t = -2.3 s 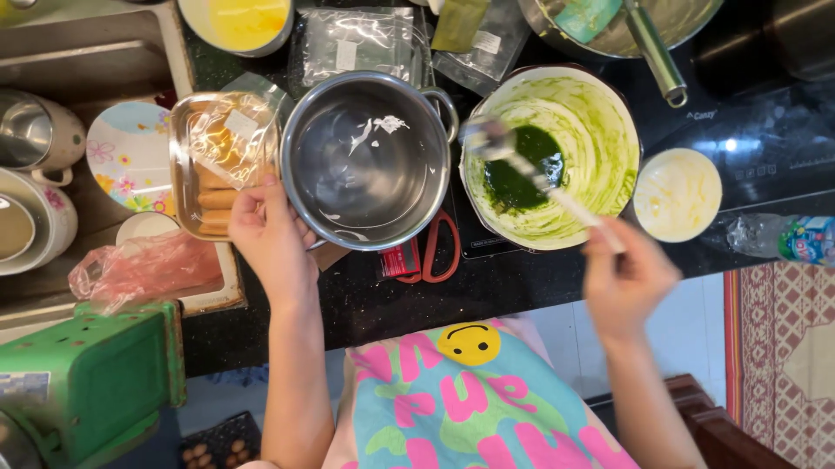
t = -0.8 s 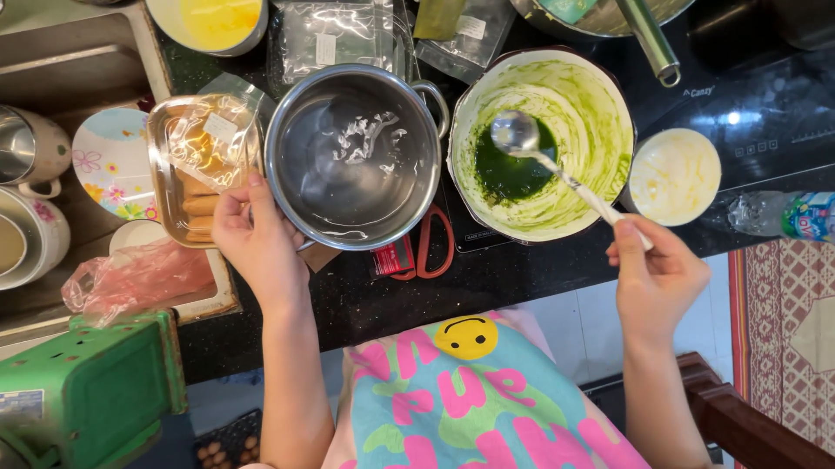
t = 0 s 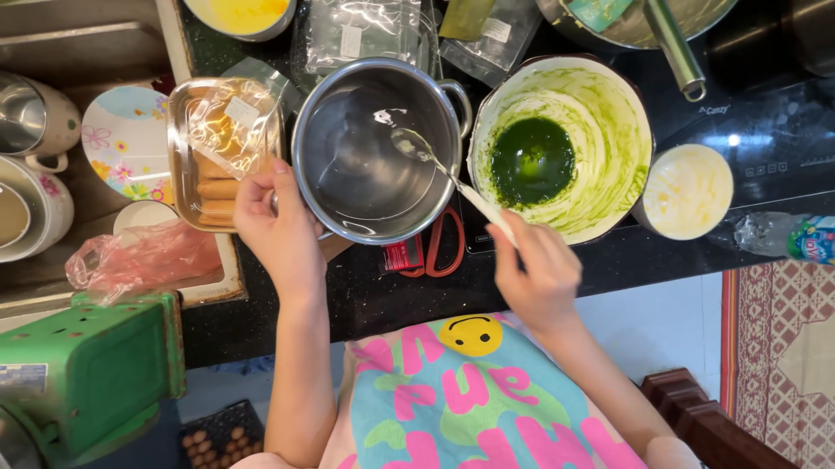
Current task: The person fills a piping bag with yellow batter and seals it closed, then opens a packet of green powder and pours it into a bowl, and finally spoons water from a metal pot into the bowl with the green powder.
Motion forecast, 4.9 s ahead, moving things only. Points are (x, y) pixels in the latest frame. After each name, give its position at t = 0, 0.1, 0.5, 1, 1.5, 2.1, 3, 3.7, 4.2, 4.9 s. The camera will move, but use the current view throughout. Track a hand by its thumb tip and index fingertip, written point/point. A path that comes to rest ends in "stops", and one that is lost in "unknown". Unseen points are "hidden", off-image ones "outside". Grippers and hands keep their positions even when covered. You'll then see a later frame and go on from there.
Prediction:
metal spoon with white handle: (454, 181) (445, 184) (431, 208) (456, 204) (606, 204) (522, 205) (433, 219) (609, 197) (497, 203) (440, 214)
right hand: (502, 226)/(510, 212) (480, 224)/(489, 211) (478, 231)/(479, 221) (517, 238)/(517, 226) (648, 249)/(651, 240) (578, 247)/(587, 236) (488, 249)/(487, 237) (651, 247)/(657, 239) (558, 247)/(566, 232) (493, 244)/(490, 235)

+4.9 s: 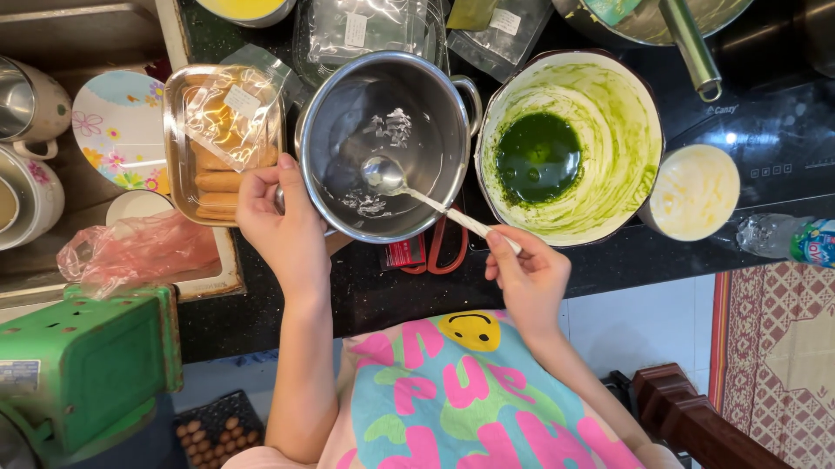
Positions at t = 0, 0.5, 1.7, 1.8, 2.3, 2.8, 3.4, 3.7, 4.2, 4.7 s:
metal spoon with white handle: (441, 208) (583, 196) (419, 214) (420, 211) (546, 194) (617, 192) (437, 197) (426, 210) (506, 192) (611, 195)
right hand: (494, 239)/(490, 230) (629, 244)/(626, 236) (468, 238)/(466, 228) (473, 239)/(469, 228) (603, 244)/(598, 234) (661, 244)/(668, 236) (475, 233)/(484, 220) (480, 234)/(476, 223) (567, 234)/(561, 223) (657, 242)/(664, 235)

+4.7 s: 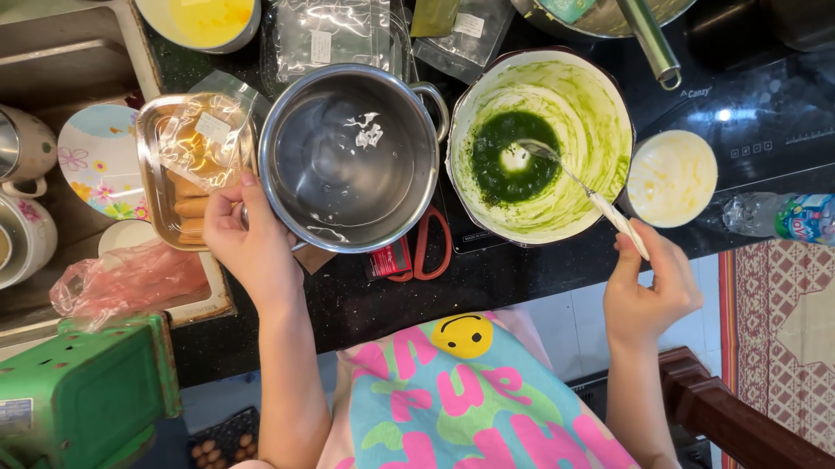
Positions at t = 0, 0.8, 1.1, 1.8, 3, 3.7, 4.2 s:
metal spoon with white handle: (584, 189) (405, 207) (396, 221) (518, 197) (399, 198) (373, 177) (369, 173)
two-handled steel pot: (348, 158) (343, 160) (340, 161) (346, 159) (340, 156) (332, 144) (343, 140)
left hand: (243, 176)/(258, 194) (243, 182)/(260, 200) (243, 182)/(258, 199) (243, 178)/(258, 197) (250, 188)/(270, 200) (266, 198)/(275, 189) (347, 249)/(339, 249)
right hand: (631, 232)/(638, 225) (442, 239)/(447, 226) (445, 240)/(443, 231) (574, 242)/(569, 232) (445, 228)/(452, 213) (407, 206)/(416, 187) (402, 214)/(410, 185)

